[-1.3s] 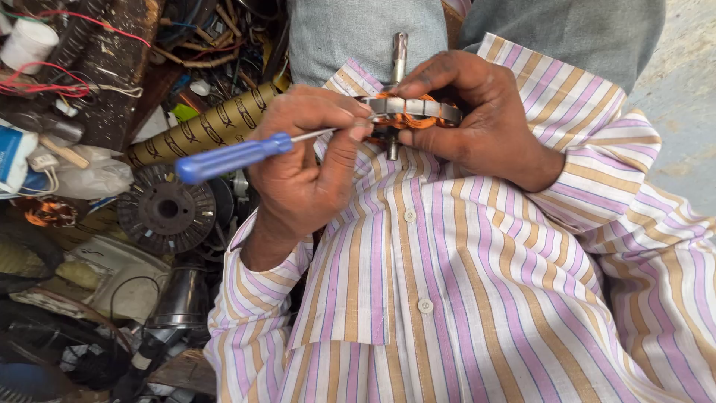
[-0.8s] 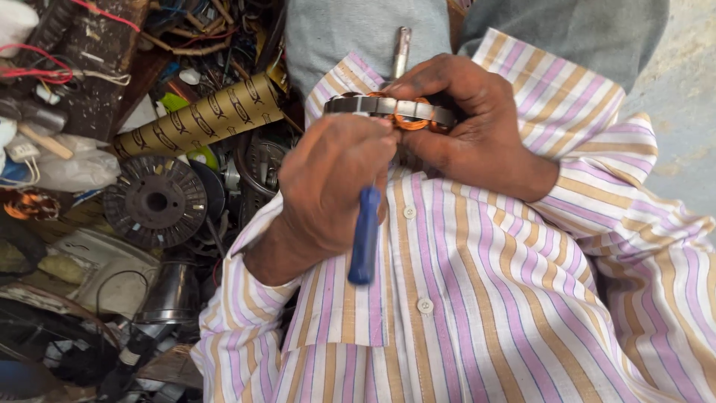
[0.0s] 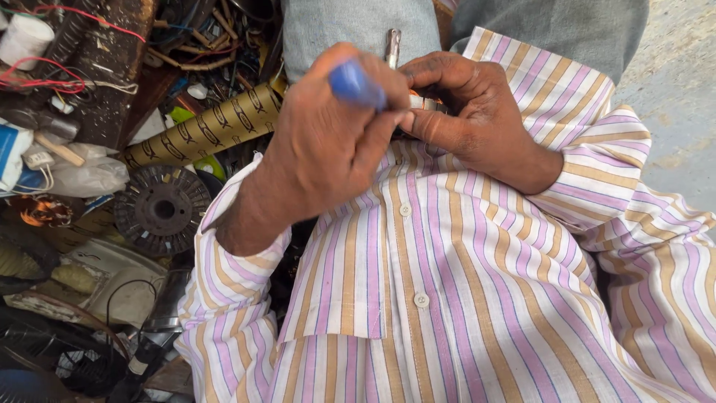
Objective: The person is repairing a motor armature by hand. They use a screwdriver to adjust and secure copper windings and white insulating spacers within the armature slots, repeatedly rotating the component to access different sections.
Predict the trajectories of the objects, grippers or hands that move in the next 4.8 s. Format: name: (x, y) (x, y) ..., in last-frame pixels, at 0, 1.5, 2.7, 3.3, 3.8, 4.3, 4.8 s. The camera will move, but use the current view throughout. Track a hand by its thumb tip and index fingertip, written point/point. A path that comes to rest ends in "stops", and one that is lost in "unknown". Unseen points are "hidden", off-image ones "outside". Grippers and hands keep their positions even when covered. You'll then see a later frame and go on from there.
motor armature with copper windings and shaft: (409, 103) (378, 103) (385, 110) (382, 112) (378, 103) stops
blue-handled screwdriver: (367, 92) (280, 148) (291, 170) (327, 165) (405, 222) (476, 174) (476, 174)
left hand: (401, 112)/(394, 108) (355, 120)/(344, 119) (365, 130)/(349, 130) (362, 131)/(352, 128) (398, 152)/(395, 145) (431, 307)/(429, 290) (384, 313)/(384, 303)
right hand: (406, 122)/(401, 100) (406, 122)/(402, 101) (418, 131)/(409, 102) (407, 132)/(401, 107) (405, 118)/(403, 93) (414, 116)/(414, 89) (405, 121)/(405, 90)

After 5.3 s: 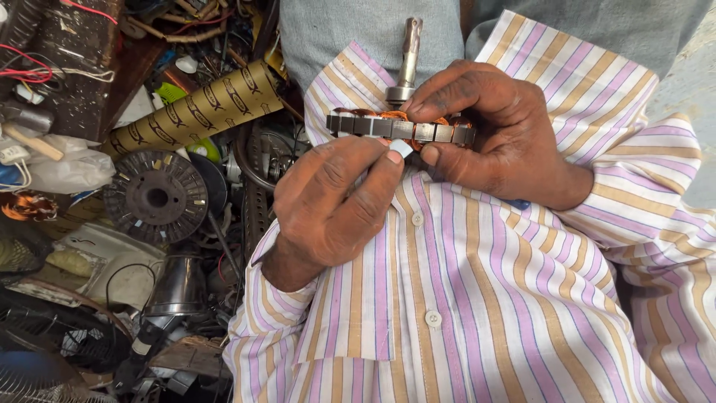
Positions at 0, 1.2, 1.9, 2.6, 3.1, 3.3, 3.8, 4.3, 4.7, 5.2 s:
motor armature with copper windings and shaft: (401, 128) (399, 133) (402, 127) (428, 126) (410, 134) (414, 135) (411, 129) (399, 95) (403, 50) (404, 62)
small white insulating spacer: (401, 148) (410, 156) (414, 142) (428, 152) (434, 149) (434, 151) (425, 141) hidden hidden hidden
left hand: (396, 163)/(397, 154) (406, 172)/(404, 164) (419, 162)/(412, 150) (426, 174)/(420, 137) (428, 159)/(408, 114) (427, 162)/(410, 116) (411, 145)/(397, 116) (395, 106)/(384, 91) (374, 69)/(378, 48) (388, 88)/(395, 66)
right hand: (429, 157)/(423, 125) (430, 162)/(423, 129) (426, 158)/(424, 121) (446, 149)/(444, 121) (447, 167)/(448, 116) (449, 167)/(448, 121) (441, 150)/(439, 113) (420, 101)/(415, 79) (419, 43)/(405, 15) (413, 40)/(405, 17)

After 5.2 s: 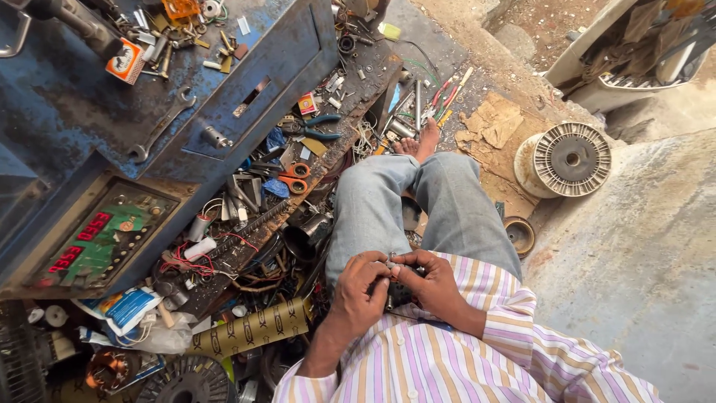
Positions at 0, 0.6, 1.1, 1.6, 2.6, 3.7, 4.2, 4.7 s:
motor armature with copper windings and shaft: (393, 275) (386, 287) (391, 288) (386, 315) (387, 319) (384, 296) (384, 295) (387, 301)
small white insulating spacer: hidden hidden hidden hidden (393, 316) hidden (381, 291) (353, 301)
left hand: (385, 281)/(387, 270) (379, 295)/(371, 275) (377, 296)/(367, 273) (383, 337)/(375, 310) (369, 321)/(365, 297) (392, 296)/(388, 292) (397, 309)/(389, 311) (357, 295)/(361, 289)
right hand: (397, 270)/(393, 263) (399, 285)/(394, 273) (414, 289)/(406, 268) (410, 332)/(399, 307) (395, 326)/(397, 306) (383, 307)/(387, 286) stops

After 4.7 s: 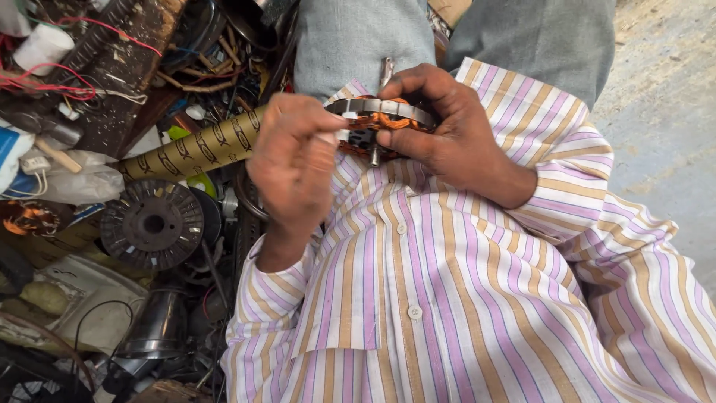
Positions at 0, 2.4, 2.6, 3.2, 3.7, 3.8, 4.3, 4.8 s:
motor armature with copper windings and shaft: (379, 114) (429, 116) (429, 116) (384, 103) (387, 105) (388, 100) (392, 111) (396, 113)
left hand: (333, 127)/(340, 117) (425, 58)/(431, 52) (416, 39)/(424, 28) (378, 134)/(380, 126) (401, 128)/(403, 119) (406, 126)/(410, 110) (390, 110)/(383, 95) (394, 117)/(391, 106)
right hand: (381, 139)/(386, 101) outside (441, 38)/(435, 23) (414, 122)/(403, 75) (446, 112)/(407, 80) (442, 109)/(406, 81) (426, 123)/(415, 90) (418, 122)/(418, 104)

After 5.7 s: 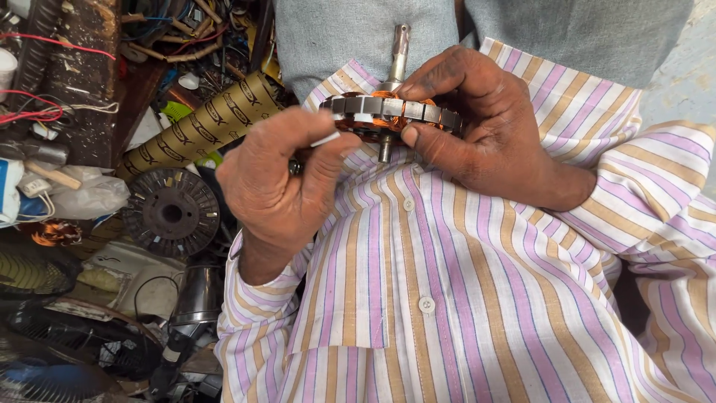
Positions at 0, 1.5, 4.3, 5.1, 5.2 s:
blue-handled screwdriver: hidden hidden hidden (34, 198) (229, 282)
small white insulating spacer: (324, 140) (387, 157) hidden hidden hidden
left hand: (353, 143)/(332, 123) (381, 151)/(380, 147) outside outside (109, 181)/(189, 148)
right hand: (412, 134)/(420, 109) (399, 142)/(383, 102) (436, 133)/(409, 98) (435, 127)/(410, 89) (424, 131)/(400, 92)

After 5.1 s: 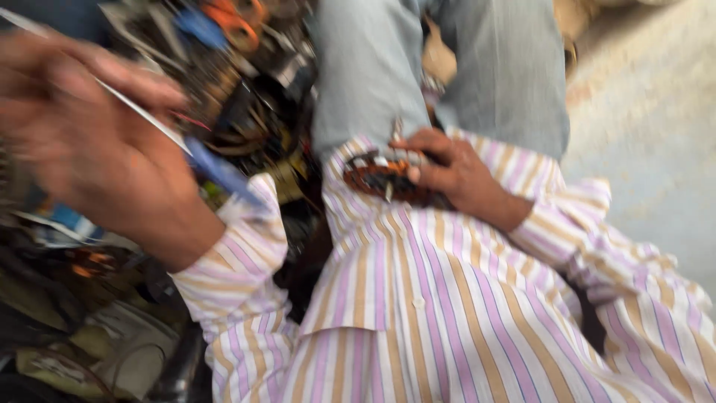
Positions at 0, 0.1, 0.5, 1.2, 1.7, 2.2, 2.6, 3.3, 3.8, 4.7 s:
motor armature with copper windings and shaft: (392, 174) (384, 175) (377, 160) (383, 153) (382, 152) (381, 151) (381, 154) stops
blue-handled screwdriver: (192, 151) (269, 238) (281, 223) (328, 208) (327, 211) (337, 215) (348, 222) (330, 211) (323, 205) (347, 224)
left hand: (93, 86)/(105, 70) (223, 156)/(266, 149) (350, 183)/(341, 172) (380, 166)/(365, 164) (379, 168)/(360, 166) (386, 171)/(370, 164) (388, 183)/(379, 174) (385, 173)/(370, 166) (384, 172)/(367, 166) (389, 183)/(381, 180)
right hand: (411, 175)/(394, 152) (403, 176)/(387, 153) (392, 172)/(377, 148) (391, 169)/(375, 143) (392, 168)/(379, 141) (393, 167)/(381, 143) (396, 169)/(383, 146) (396, 173)/(385, 147) stops

